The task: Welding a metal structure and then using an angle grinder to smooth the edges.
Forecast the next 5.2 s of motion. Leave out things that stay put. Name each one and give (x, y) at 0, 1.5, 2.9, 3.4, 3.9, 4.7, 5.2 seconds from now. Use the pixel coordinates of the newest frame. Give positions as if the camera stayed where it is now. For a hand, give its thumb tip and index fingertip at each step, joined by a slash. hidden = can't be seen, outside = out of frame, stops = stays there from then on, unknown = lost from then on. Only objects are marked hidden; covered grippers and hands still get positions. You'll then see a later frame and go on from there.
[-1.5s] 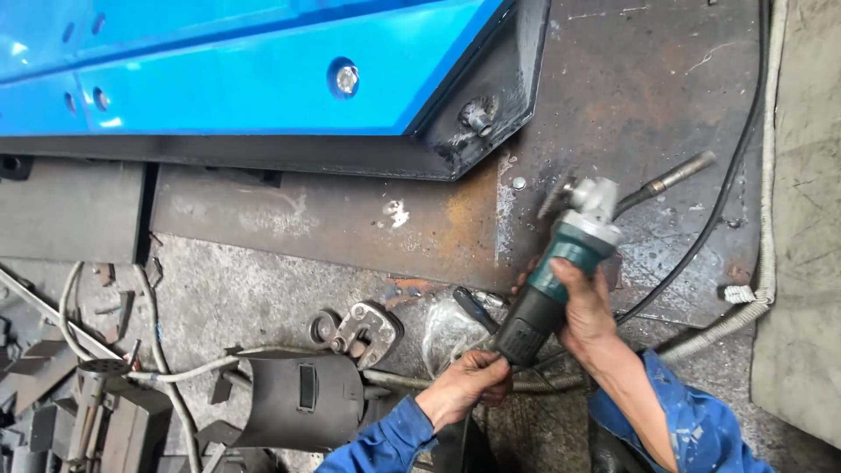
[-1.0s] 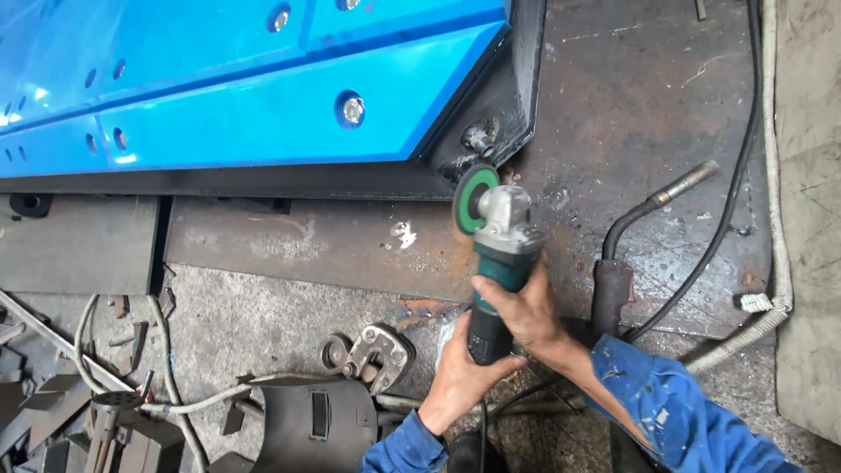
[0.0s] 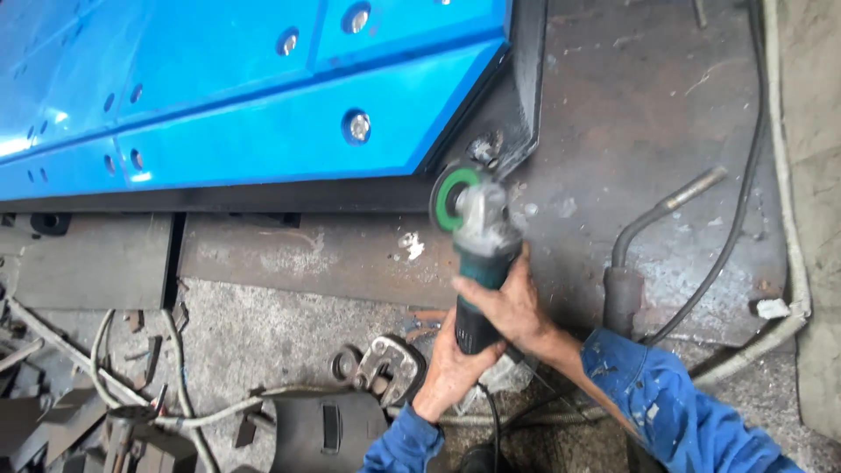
teal angle grinder: (482, 263) (506, 255) (533, 229) (539, 215) (485, 282) (432, 263) (437, 227)
left hand: (503, 349)/(484, 304) (529, 346)/(514, 296) (587, 289)/(581, 252) (593, 294)/(586, 251) (482, 365)/(460, 322) (408, 346)/(373, 308) (399, 319)/(346, 272)
right hand: (458, 283)/(496, 239) (479, 277)/(532, 234) (513, 256)/(566, 201) (518, 248)/(573, 190) (462, 318)/(470, 272) (420, 286)/(414, 251) (440, 239)/(419, 226)

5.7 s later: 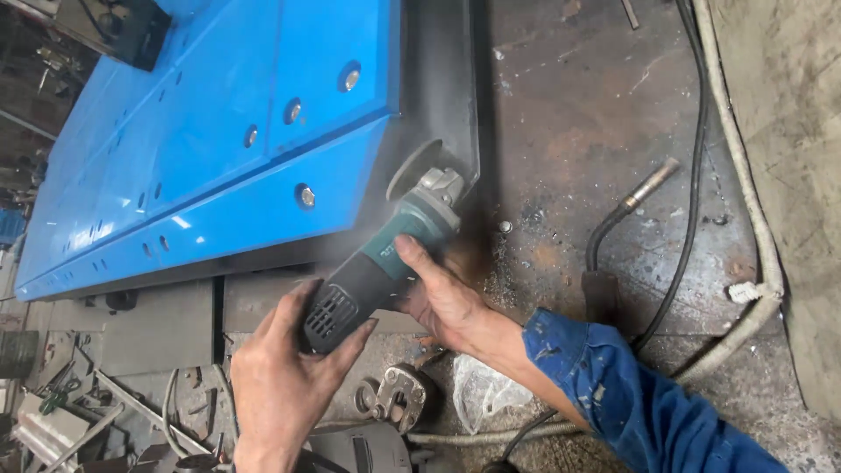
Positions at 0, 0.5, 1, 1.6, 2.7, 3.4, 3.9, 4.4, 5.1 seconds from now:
teal angle grinder: (394, 246) (493, 263) (459, 296) (433, 300) (444, 305) (439, 301) (435, 294) (428, 278) (508, 256)
left hand: (365, 328)/(312, 284) (491, 365)/(446, 325) (509, 386)/(481, 350) (477, 384)/(448, 368) (488, 397)/(460, 366) (476, 406)/(404, 359) (458, 395)/(395, 349) (435, 380)/(376, 332) (518, 351)/(475, 306)
right hand: (406, 245)/(387, 238) (480, 276)/(486, 241) (442, 325)/(460, 272) (418, 324)/(429, 273) (435, 337)/(446, 291) (445, 311)/(423, 294) (441, 300)/(419, 290) (437, 282)/(410, 270) (498, 268)/(503, 242)

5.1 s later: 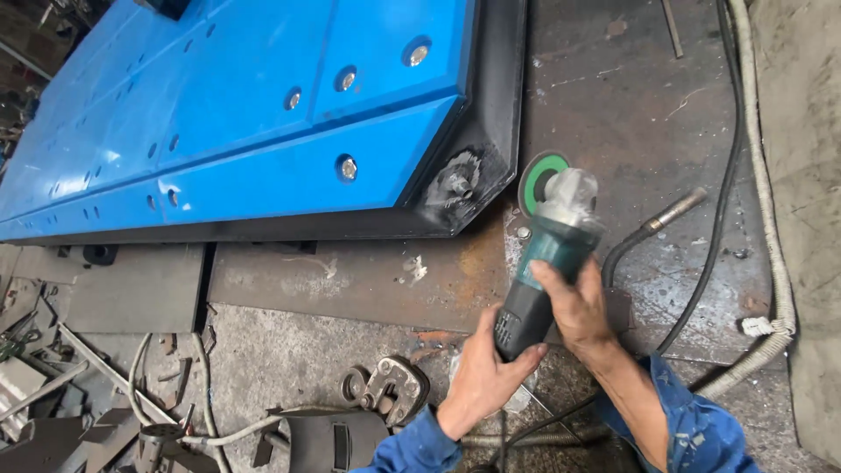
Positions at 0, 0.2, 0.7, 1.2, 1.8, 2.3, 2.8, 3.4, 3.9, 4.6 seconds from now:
teal angle grinder: (548, 259) (551, 247) (530, 241) (529, 250) (531, 253) (525, 258) (504, 279) (496, 284) (496, 288) (512, 336)
left hand: (541, 351)/(503, 301) (550, 335)/(530, 302) (554, 326)/(529, 279) (556, 328)/(532, 283) (557, 335)/(532, 291) (556, 344)/(529, 304) (540, 359)/(511, 324) (532, 363)/(503, 331) (529, 366)/(498, 333) (553, 448)/(512, 380)
right hand: (537, 268)/(543, 244) (523, 266)/(560, 238) (508, 270)/(557, 229) (507, 276)/(549, 237) (511, 281)/(549, 244) (508, 290)/(546, 253) (492, 310)/(522, 270) (487, 314)/(514, 272) (483, 320)/(508, 276) (506, 363)/(519, 319)

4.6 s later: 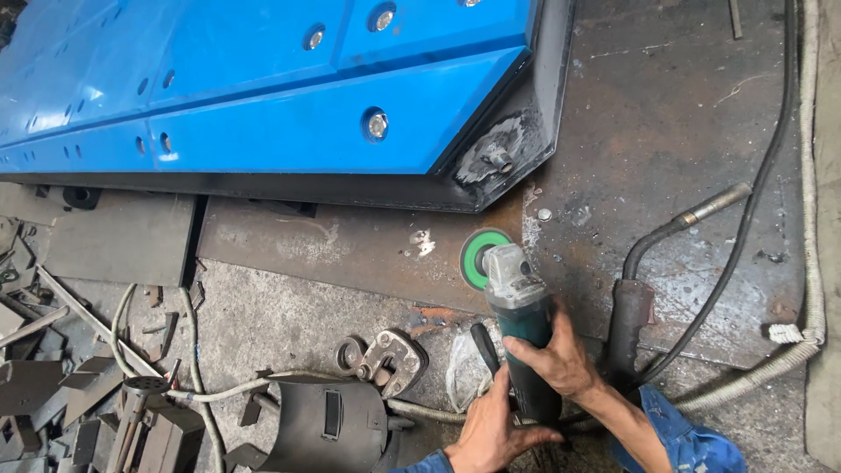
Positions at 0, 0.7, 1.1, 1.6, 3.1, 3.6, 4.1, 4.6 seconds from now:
teal angle grinder: (522, 315) (501, 352) (424, 280) (405, 257) stops
left hand: (551, 428)/(515, 359) (519, 428)/(515, 393) (440, 322)/(415, 313) (429, 289)/(394, 283) (467, 194)/(378, 179) (470, 197)/(382, 184) (470, 201)/(387, 186) (451, 234)/(395, 209)
right hand: (510, 341)/(526, 298) (505, 377)/(498, 349) (524, 441)/(514, 410) outside (581, 466)/(552, 448) (582, 446)/(553, 444) (578, 455)/(549, 443) (568, 469)/(547, 422)

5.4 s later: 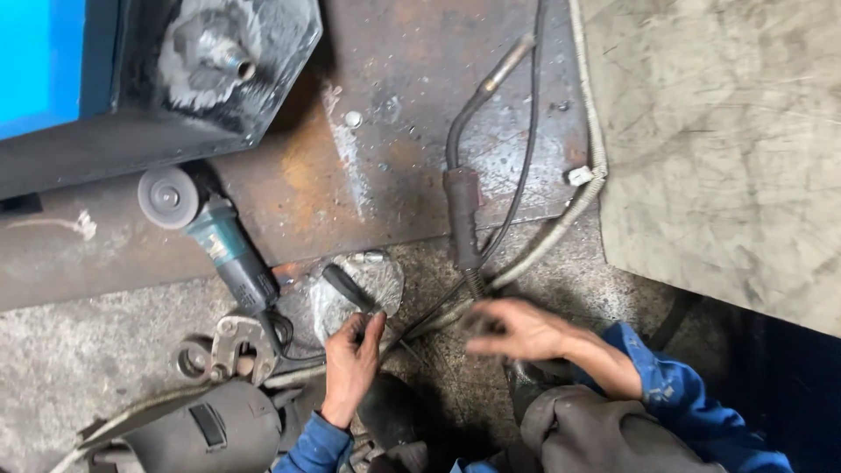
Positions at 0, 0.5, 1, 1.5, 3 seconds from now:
black-handled screwdriver: (367, 305) (367, 305) (367, 305) (367, 305) (294, 328)
welding torch with curved neck: (460, 175) (460, 175) (490, 201) (486, 181) (491, 179)
left hand: (379, 317)/(371, 335) (189, 395)/(226, 398) (295, 436)/(321, 436) (328, 394)/(341, 393) (316, 354)/(315, 345)
right hand: (472, 353)/(465, 327) (524, 276)/(529, 253) (524, 234)/(524, 225) (498, 247)/(527, 211) (503, 251)/(533, 212)

